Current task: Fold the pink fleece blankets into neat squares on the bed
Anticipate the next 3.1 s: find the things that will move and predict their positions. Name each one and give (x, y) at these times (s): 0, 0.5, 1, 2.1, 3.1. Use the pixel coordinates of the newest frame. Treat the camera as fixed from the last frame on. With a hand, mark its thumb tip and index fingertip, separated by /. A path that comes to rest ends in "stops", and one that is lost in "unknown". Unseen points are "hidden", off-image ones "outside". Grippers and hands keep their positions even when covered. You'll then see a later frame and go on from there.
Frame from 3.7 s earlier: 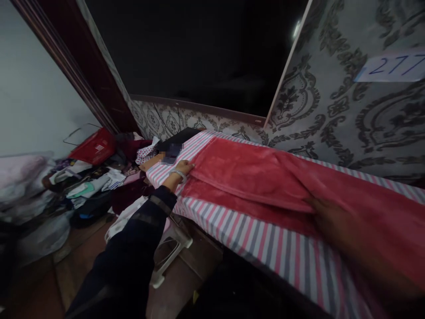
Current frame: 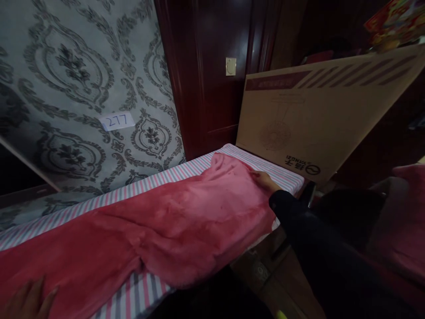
pink fleece blanket: (143, 232) (129, 239) (101, 259) (114, 248) (67, 290)
right hand: (253, 177)/(250, 173) (223, 148)/(214, 144) (129, 295)/(104, 310) (217, 223)/(213, 211) (191, 209)/(188, 205)

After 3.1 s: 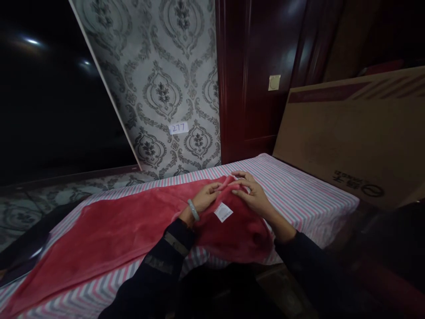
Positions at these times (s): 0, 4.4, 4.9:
pink fleece blanket: (163, 213) (164, 196) (165, 205)
left hand: (228, 192)/(228, 190) (163, 199)/(161, 203) (150, 193)/(149, 197)
right hand: (232, 188)/(229, 186) (324, 153)/(325, 148) (323, 139)/(323, 136)

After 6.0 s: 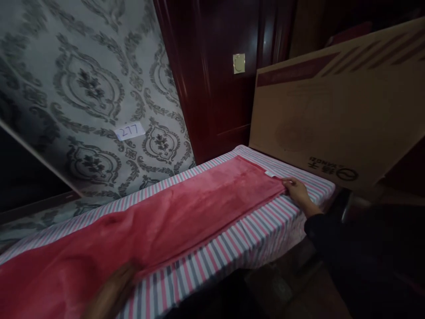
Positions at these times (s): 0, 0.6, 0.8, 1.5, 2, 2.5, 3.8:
pink fleece blanket: (147, 229) (179, 216) (198, 210) (223, 199) (229, 200) (202, 209) (192, 215)
left hand: (132, 280)/(142, 269) (201, 182)/(197, 182) (217, 165)/(215, 164) (238, 149)/(237, 150) (242, 153)/(240, 153) (221, 162)/(219, 166) (187, 181)/(185, 183)
right hand: (283, 182)/(282, 181) (281, 180)/(282, 179) (282, 181)/(282, 179) (285, 173)/(283, 169) (290, 175)/(288, 171) (291, 176)/(290, 172) (258, 159)/(260, 157)

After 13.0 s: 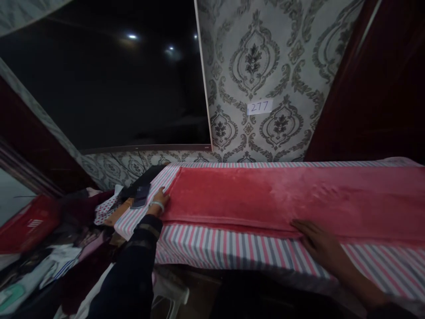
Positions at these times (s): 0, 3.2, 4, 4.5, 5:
pink fleece blanket: (282, 197) (296, 182) (285, 193) stops
right hand: (300, 234)/(288, 224) outside outside (358, 230)/(340, 217) (367, 227)/(350, 214)

